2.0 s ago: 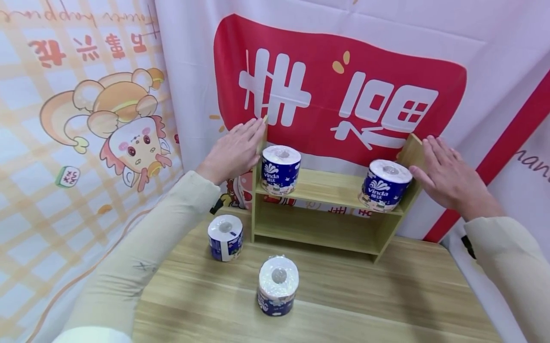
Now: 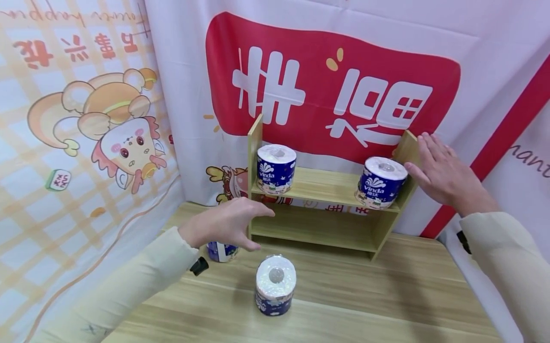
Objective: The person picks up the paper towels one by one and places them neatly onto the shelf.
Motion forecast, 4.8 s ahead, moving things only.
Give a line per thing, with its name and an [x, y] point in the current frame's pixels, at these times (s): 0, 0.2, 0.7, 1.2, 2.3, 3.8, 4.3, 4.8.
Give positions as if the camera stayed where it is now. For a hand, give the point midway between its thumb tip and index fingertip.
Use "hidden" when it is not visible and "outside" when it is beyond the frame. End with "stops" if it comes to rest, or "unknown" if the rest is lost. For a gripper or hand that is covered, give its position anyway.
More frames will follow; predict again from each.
left hand: [264, 232] [267, 241] [270, 261] [273, 279] [274, 291] stops

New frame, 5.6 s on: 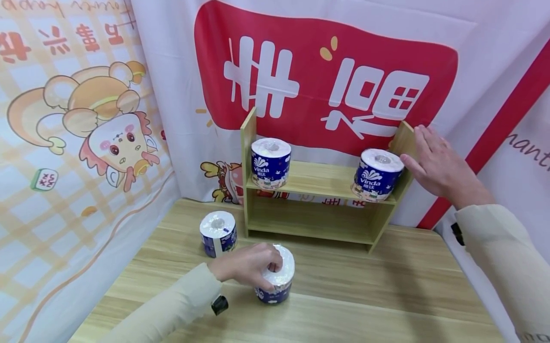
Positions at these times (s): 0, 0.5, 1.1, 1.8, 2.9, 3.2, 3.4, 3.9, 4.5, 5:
blue-wrapped paper roll: [274, 274] [275, 271] [276, 262] [280, 250] [285, 236] [285, 231] [285, 229] [285, 225] [287, 221] [288, 219]
left hand: [269, 281] [271, 277] [273, 267] [277, 253] [283, 239] [283, 234] [283, 231] [284, 227] [286, 223] [289, 220]

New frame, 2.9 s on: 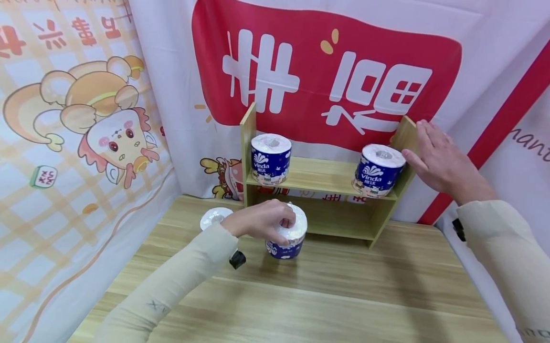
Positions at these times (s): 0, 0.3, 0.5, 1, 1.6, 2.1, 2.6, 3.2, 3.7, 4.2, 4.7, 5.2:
blue-wrapped paper roll: [285, 232] [285, 228] [285, 225] [285, 221] [287, 217] [289, 215] [290, 214] stops
left hand: [283, 235] [283, 231] [283, 228] [285, 224] [287, 220] [289, 217] [290, 215] [291, 214] [294, 212] stops

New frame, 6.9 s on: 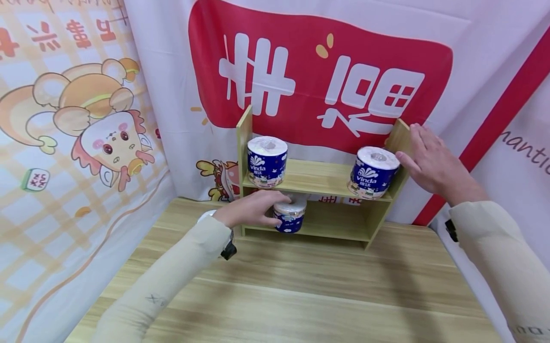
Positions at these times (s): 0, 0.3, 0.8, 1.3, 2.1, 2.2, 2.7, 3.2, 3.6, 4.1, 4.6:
left hand: [282, 213] [274, 214] [254, 215] [233, 216] [213, 223] [212, 224] [211, 229] [213, 230] stops

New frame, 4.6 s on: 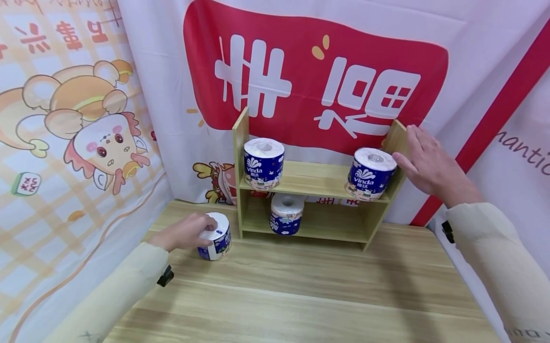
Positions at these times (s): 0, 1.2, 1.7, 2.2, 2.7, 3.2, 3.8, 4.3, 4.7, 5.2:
blue-wrapped paper roll with white stripe: [213, 236] [213, 237] [214, 236] [212, 238] [210, 240] [209, 239] [212, 242] [218, 243] [223, 245] [233, 245]
left hand: [212, 235] [211, 238] [210, 238] [207, 238] [205, 239] [205, 239] [209, 241] [214, 243] [219, 243] [229, 245]

